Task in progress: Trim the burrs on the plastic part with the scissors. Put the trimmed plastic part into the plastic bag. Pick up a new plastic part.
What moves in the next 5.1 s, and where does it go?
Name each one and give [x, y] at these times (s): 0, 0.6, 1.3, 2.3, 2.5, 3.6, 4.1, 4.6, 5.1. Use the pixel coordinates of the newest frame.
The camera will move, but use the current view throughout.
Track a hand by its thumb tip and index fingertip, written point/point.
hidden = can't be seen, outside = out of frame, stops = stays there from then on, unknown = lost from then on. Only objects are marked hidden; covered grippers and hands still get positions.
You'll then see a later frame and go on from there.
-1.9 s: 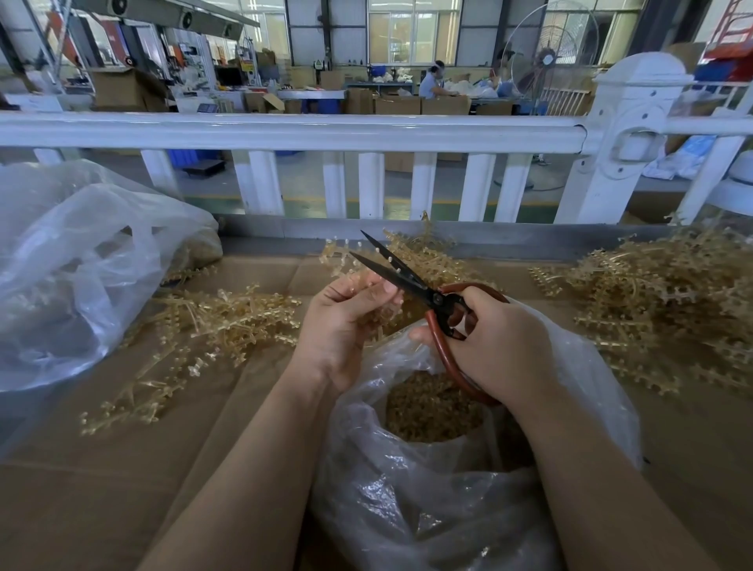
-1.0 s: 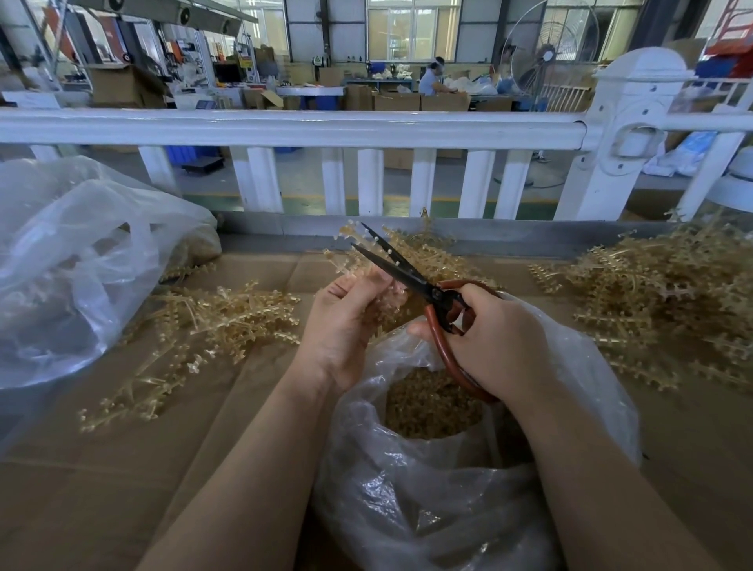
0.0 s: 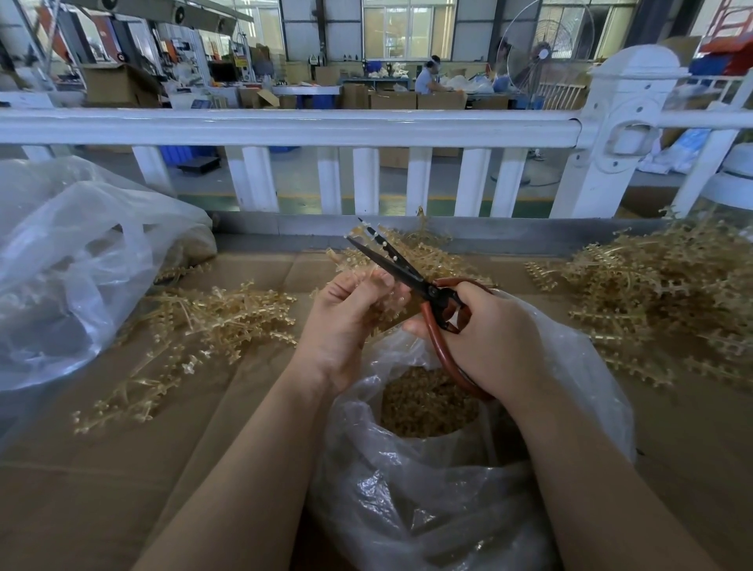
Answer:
red-handled scissors: [431, 292] [432, 292] [430, 298] [448, 275] [445, 277] [446, 283] [428, 302] stops
gold plastic sprig: [380, 268] [381, 269] [368, 271] [409, 297] [412, 304] [395, 300] [381, 307] stops
left hand: [397, 283]/[399, 284] [400, 283]/[405, 284] [385, 278]/[391, 282] [411, 303]/[404, 289] [408, 302]/[409, 294] [396, 295]/[402, 295] [378, 296]/[390, 290] stops
right hand: [406, 319]/[443, 318] [404, 321]/[448, 321] [404, 325]/[433, 323] [425, 307]/[428, 305] [421, 305]/[427, 305] [416, 308]/[436, 310] [405, 328]/[426, 309] [405, 324]/[431, 310] [400, 325]/[430, 314]

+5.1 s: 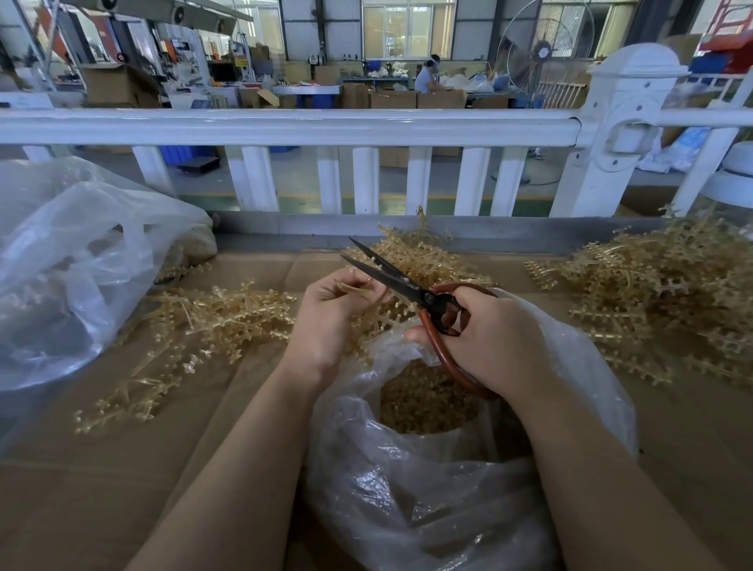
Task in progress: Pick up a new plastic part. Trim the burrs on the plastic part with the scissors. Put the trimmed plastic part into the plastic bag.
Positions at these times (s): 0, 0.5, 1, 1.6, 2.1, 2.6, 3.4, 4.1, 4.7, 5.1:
red-handled scissors: [428, 300] [429, 299] [429, 300] [429, 300] [430, 300] [428, 298] [430, 288] [487, 250] [480, 251] [470, 254]
gold plastic sprig: [380, 304] [384, 305] [380, 306] [378, 307] [377, 308] [381, 310] [399, 312] [431, 302] [412, 275] [403, 267]
left hand: [381, 292]/[388, 292] [393, 295]/[397, 298] [374, 284]/[381, 292] [380, 285]/[388, 291] [381, 283]/[390, 294] [388, 290]/[401, 294] [402, 293]/[406, 296] [424, 311]/[419, 302] [419, 307]/[426, 308] [411, 307]/[418, 293]
right hand: [401, 323]/[431, 312] [402, 327]/[430, 308] [407, 327]/[430, 310] [405, 326]/[432, 311] [405, 326]/[431, 315] [400, 327]/[435, 318] [409, 318]/[419, 317] [447, 276]/[445, 294] [445, 288]/[444, 284] [433, 283]/[440, 286]

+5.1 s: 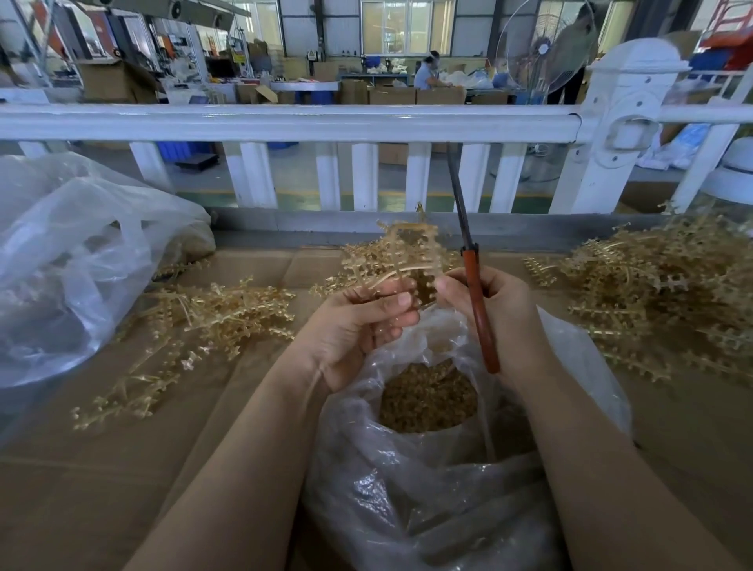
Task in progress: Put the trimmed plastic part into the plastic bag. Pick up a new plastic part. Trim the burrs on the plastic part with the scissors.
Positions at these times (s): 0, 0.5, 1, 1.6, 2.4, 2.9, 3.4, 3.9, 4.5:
red-handled scissors: [469, 251] [425, 290] stops
gold plastic sprig: [402, 264] [346, 246] [352, 240] [348, 239] [349, 236] [349, 238] [350, 244] [353, 245] [360, 250]
left hand: [410, 303]/[417, 290] [373, 276]/[359, 269] [381, 280]/[375, 272] [376, 276]/[368, 267] [382, 278]/[383, 267] [381, 277]/[374, 270] [383, 284]/[376, 279] [383, 284]/[380, 279] [363, 264]/[367, 262]
right hand: [432, 280]/[439, 282] [396, 325]/[427, 312] [394, 330]/[425, 307] [399, 331]/[428, 313] [404, 321]/[440, 309] [401, 324]/[435, 313] [403, 320]/[436, 306] [403, 316]/[440, 308] [402, 324]/[436, 312]

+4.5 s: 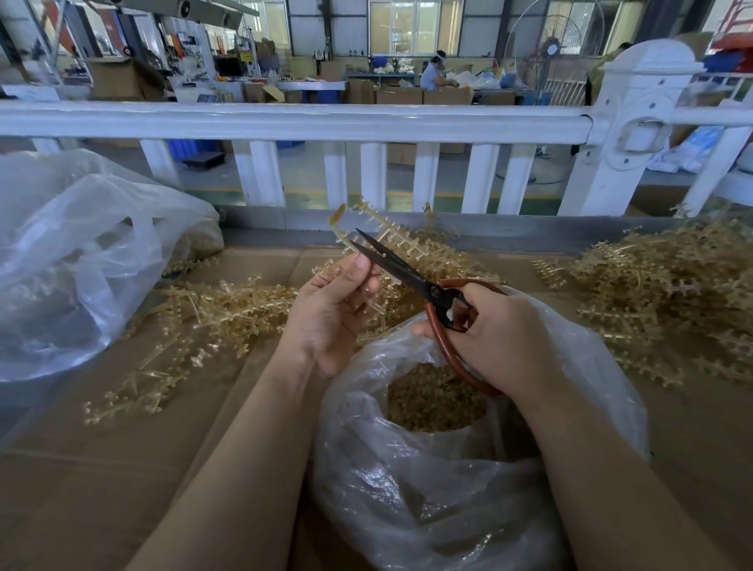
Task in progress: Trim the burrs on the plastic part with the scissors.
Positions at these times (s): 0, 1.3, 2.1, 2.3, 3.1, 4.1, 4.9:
red-handled scissors: [434, 293] [435, 294] [433, 290] [434, 289] [446, 280] [432, 302] [430, 298]
gold plastic sprig: [369, 250] [369, 261] [368, 253] [369, 252] [376, 259] [365, 265] [381, 288]
left hand: [372, 264]/[376, 262] [380, 270]/[381, 278] [375, 266]/[377, 268] [374, 264]/[377, 268] [380, 275]/[377, 272] [350, 263]/[361, 273] [386, 284]/[393, 279]
right hand: [410, 324]/[444, 313] [409, 323]/[442, 316] [411, 314]/[453, 319] [412, 315]/[453, 321] [420, 304]/[443, 317] [408, 326]/[441, 326] [405, 322]/[433, 302]

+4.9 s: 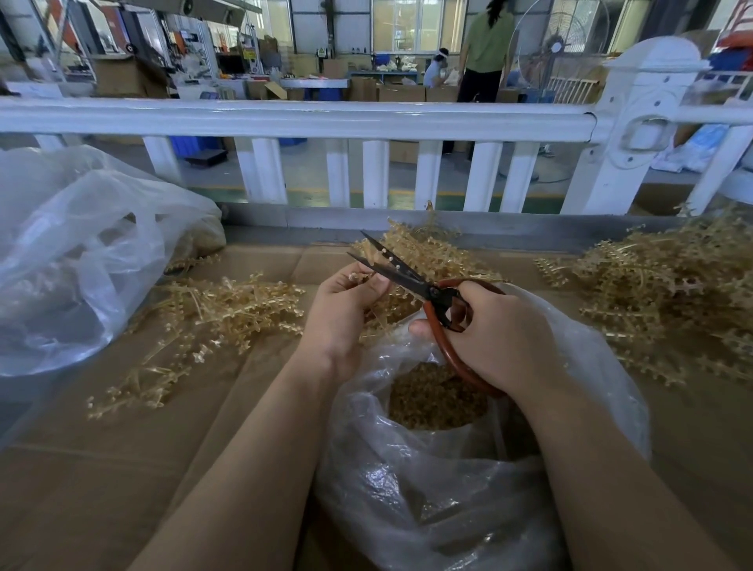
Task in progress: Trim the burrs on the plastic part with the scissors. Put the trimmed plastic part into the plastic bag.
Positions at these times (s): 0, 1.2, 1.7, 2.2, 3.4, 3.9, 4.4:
red-handled scissors: [434, 294] [437, 290] [437, 289] [437, 290] [461, 270] [462, 263] [505, 242]
gold plastic sprig: [385, 285] [397, 294] [399, 297] [400, 300] [414, 279] [428, 286] [449, 262]
left hand: [390, 281]/[398, 276] [391, 278]/[397, 274] [395, 281]/[405, 286] [400, 285]/[406, 292] [394, 282]/[397, 286] [411, 287]/[419, 289] [422, 274]/[428, 320]
right hand: [409, 319]/[437, 299] [425, 303]/[447, 305] [432, 305]/[450, 304] [432, 311]/[453, 309] [433, 289]/[447, 299] [429, 295]/[436, 299] [458, 276]/[462, 270]

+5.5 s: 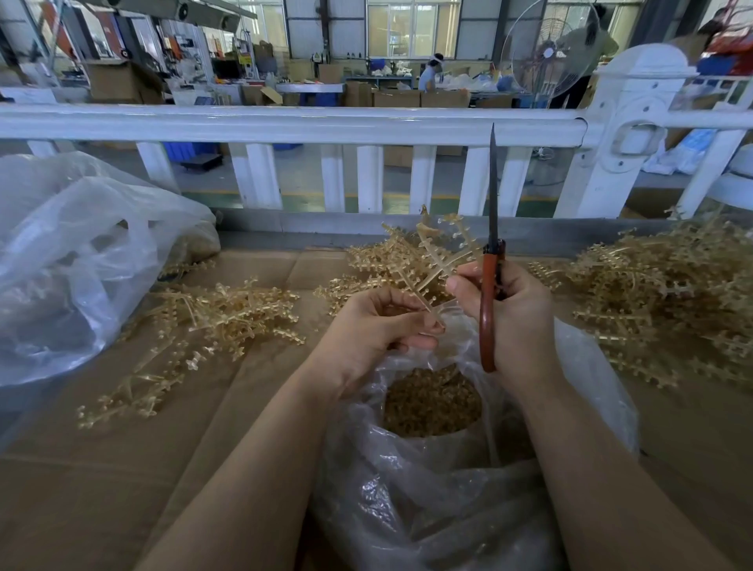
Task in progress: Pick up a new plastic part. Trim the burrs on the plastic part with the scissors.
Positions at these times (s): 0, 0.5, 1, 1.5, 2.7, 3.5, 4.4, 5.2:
red-handled scissors: [493, 250] [486, 254] [466, 260] [466, 258] [433, 301] [433, 300] [436, 296] [435, 294]
gold plastic sprig: [435, 268] [419, 273] [415, 279] [422, 290] [387, 254] stops
left hand: [438, 319]/[429, 312] [408, 303]/[396, 288] [409, 306]/[397, 290] [424, 308]/[425, 312] [388, 286]/[397, 280] [386, 282]/[394, 277] [390, 285]/[389, 281] [378, 273]/[382, 277]
right hand: [450, 279]/[460, 271] [457, 269]/[468, 267] [427, 285]/[445, 289] [423, 297]/[439, 292] [406, 330]/[428, 302] [409, 328]/[435, 312] [410, 320]/[445, 309] [413, 316]/[441, 307]

